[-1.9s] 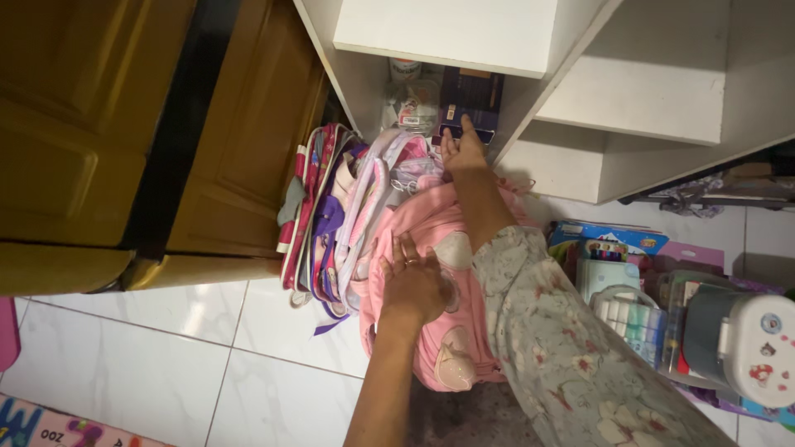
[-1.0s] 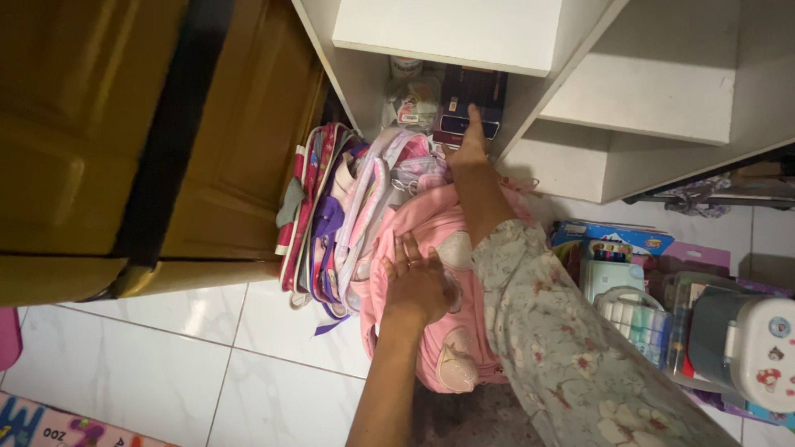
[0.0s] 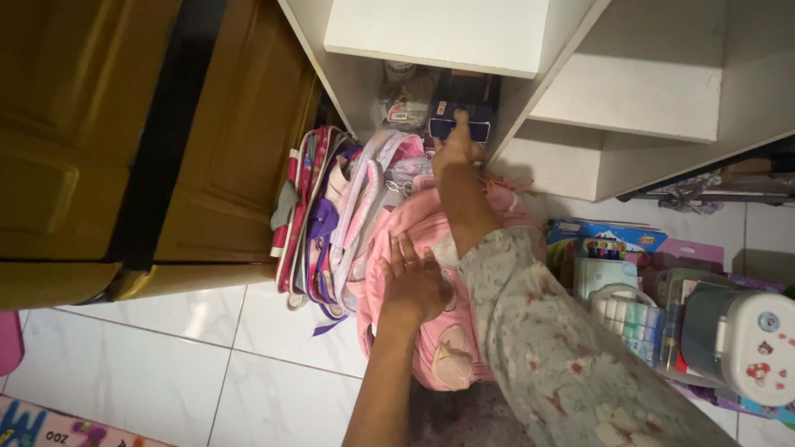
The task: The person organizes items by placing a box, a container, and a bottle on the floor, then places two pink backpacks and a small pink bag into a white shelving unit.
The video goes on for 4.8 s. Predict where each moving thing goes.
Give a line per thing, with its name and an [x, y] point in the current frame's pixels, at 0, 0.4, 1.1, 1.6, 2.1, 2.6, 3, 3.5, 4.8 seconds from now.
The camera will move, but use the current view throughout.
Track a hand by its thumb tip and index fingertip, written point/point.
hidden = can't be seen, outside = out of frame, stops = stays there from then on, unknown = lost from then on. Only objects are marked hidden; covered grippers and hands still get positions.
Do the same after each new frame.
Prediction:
stacked navy and maroon boxes: [463, 103] [460, 106] [465, 111] [461, 124] [469, 166] [497, 201] [535, 229] [570, 280] [634, 364]
left hand: [448, 285]/[425, 248] [450, 289]/[426, 247] [454, 293]/[427, 249] [455, 293]/[429, 251] [442, 273]/[445, 253] [406, 250]/[407, 242] [394, 234]/[403, 234] [459, 236]/[473, 238] [637, 346]/[593, 275]
right hand: [460, 110]/[469, 125] [452, 110]/[472, 131] [460, 116]/[481, 140] [471, 140]/[468, 142] [495, 201]/[481, 199] [532, 248]/[523, 240] [591, 281]/[574, 258] [644, 335]/[617, 294] [645, 437]/[664, 414]

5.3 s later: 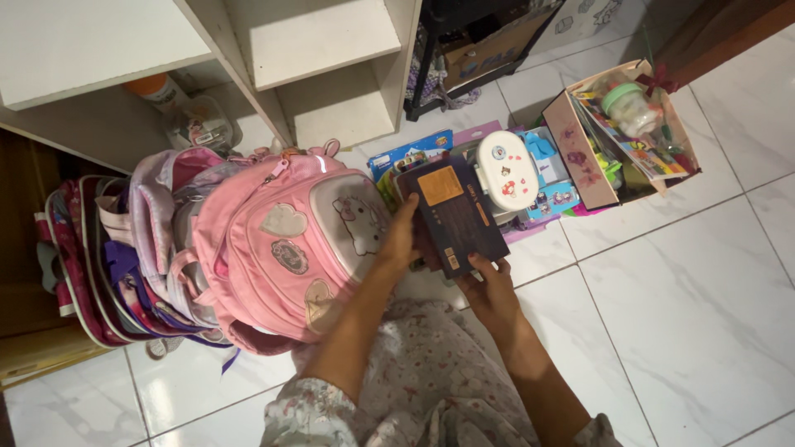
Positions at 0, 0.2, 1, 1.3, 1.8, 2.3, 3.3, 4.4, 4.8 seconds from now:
stacked navy and maroon boxes: [452, 217] [452, 215] [445, 208] [445, 208] [443, 212] [441, 212] [440, 196] stops
left hand: [412, 196]/[423, 203] [414, 196]/[427, 200] [407, 191]/[424, 197] [408, 192]/[431, 201] [403, 196]/[409, 198] [389, 191]/[386, 178] [288, 247]/[212, 212] [273, 260]/[200, 219] [274, 259]/[204, 218]
right hand: [474, 256]/[480, 245] [475, 254]/[471, 244] [463, 245]/[459, 264] [461, 248]/[456, 263] [466, 247]/[459, 269] [465, 264]/[451, 295] [314, 204]/[307, 222] [217, 121]/[223, 124] [213, 130]/[221, 124]

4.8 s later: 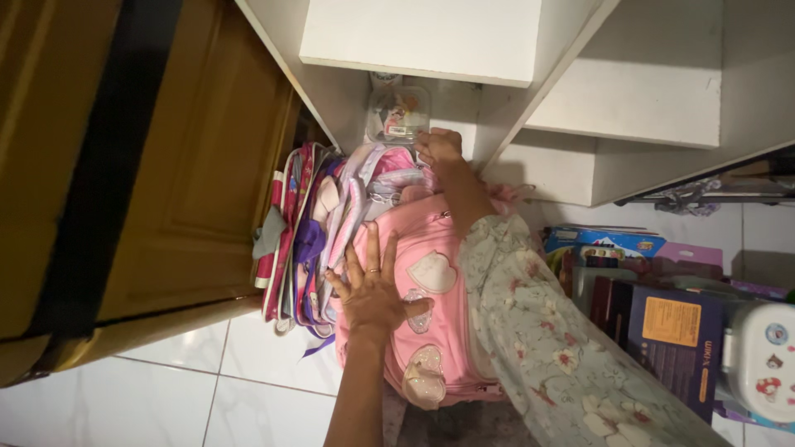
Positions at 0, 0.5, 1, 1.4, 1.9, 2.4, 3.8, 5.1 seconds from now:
clear plastic container of small items: [399, 113] [407, 109] [418, 108] [424, 123] [438, 153] [461, 191] [679, 349] [690, 348]
left hand: [431, 309]/[390, 232] [430, 308]/[390, 231] [429, 307]/[389, 231] [430, 313]/[389, 238] [437, 314]/[397, 244] [421, 281]/[387, 231] [648, 364]/[657, 341] [634, 354]/[622, 340]
right hand: [419, 132]/[427, 128] [431, 125]/[429, 122] [440, 132]/[439, 127] [446, 152]/[447, 146] [471, 188]/[469, 179] [504, 234]/[498, 225] [739, 415]/[731, 395] [757, 420]/[751, 405]

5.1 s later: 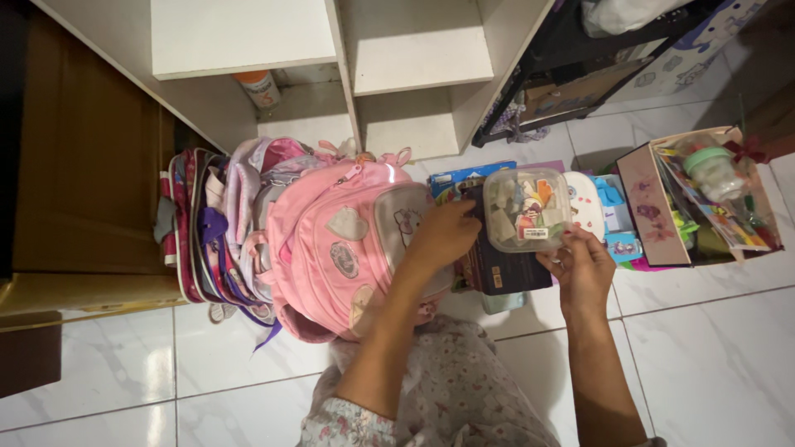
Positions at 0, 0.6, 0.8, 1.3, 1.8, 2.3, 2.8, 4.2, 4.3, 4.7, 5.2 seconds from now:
white bottle with orange cap: [258, 88] [258, 88] [258, 88] [258, 88] [258, 88] [258, 88] [258, 88] [224, 88] [227, 88] [253, 98] [261, 108]
left hand: [474, 221]/[470, 218] [453, 214]/[452, 210] [404, 206]/[414, 190] [174, 216]/[162, 199] [85, 239]/outside [33, 227]/outside [49, 254]/outside [22, 252]/outside [23, 252]/outside [14, 250]/outside [4, 247]/outside
right hand: [569, 235]/[565, 228] [578, 234]/[572, 227] [598, 229]/[596, 221] [540, 200]/[548, 182] [373, 184]/[367, 172] [279, 142]/[271, 126] [229, 100]/[230, 82] [198, 55]/[198, 40] [220, 76]/[211, 44] [248, 114]/[258, 104] [254, 123]/[261, 87]

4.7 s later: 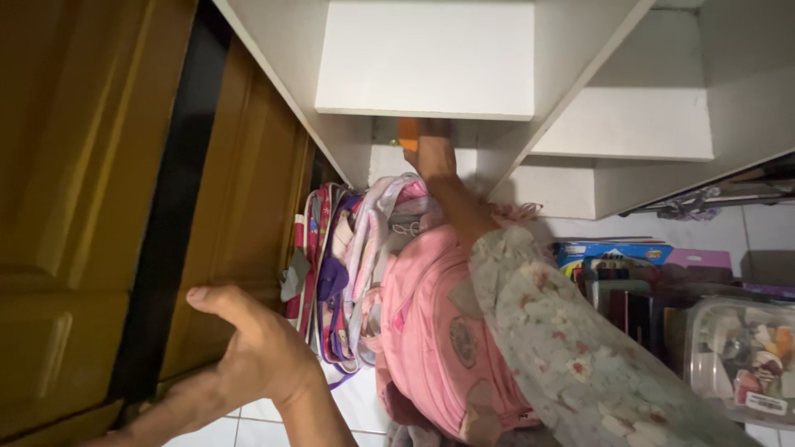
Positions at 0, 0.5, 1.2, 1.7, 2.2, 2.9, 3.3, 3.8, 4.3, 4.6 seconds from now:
white bottle with orange cap: [409, 134] [425, 155] [456, 216] [542, 279] [761, 388] outside outside outside outside outside
left hand: [216, 312]/[141, 410] [212, 312]/[130, 418] [230, 319]/[143, 414] [266, 352]/[151, 427] outside/[686, 419] outside outside outside outside outside
right hand: [405, 154]/[416, 144] [420, 176]/[440, 142] [456, 261]/[483, 204] [527, 327]/[609, 268] outside outside outside outside outside outside

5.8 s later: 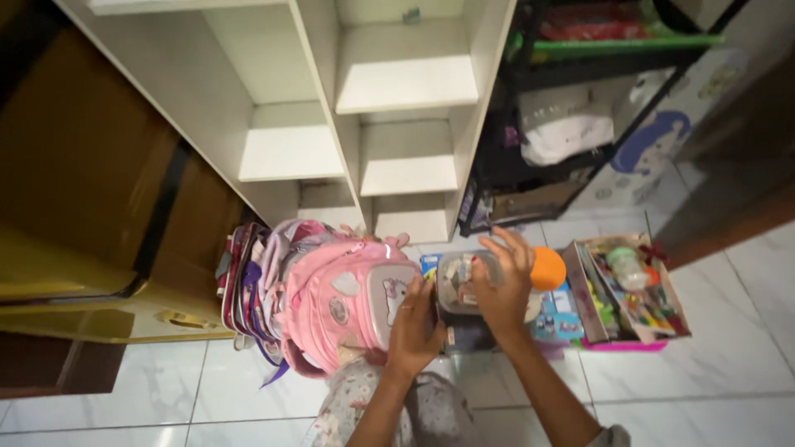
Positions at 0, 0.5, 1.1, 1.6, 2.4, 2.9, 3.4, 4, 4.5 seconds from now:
small thin pink item: hidden outside outside outside outside outside outside outside [199, 8]
left hand: [442, 323]/[428, 279] [378, 307]/[364, 265] [199, 67]/[169, 7] [164, 56]/outside [173, 57]/[143, 12] [168, 57]/[140, 15] stops
right hand: [478, 263]/[483, 241] [413, 237]/[414, 237] [216, 40]/[197, 3] outside outside outside outside outside [198, 23]/outside

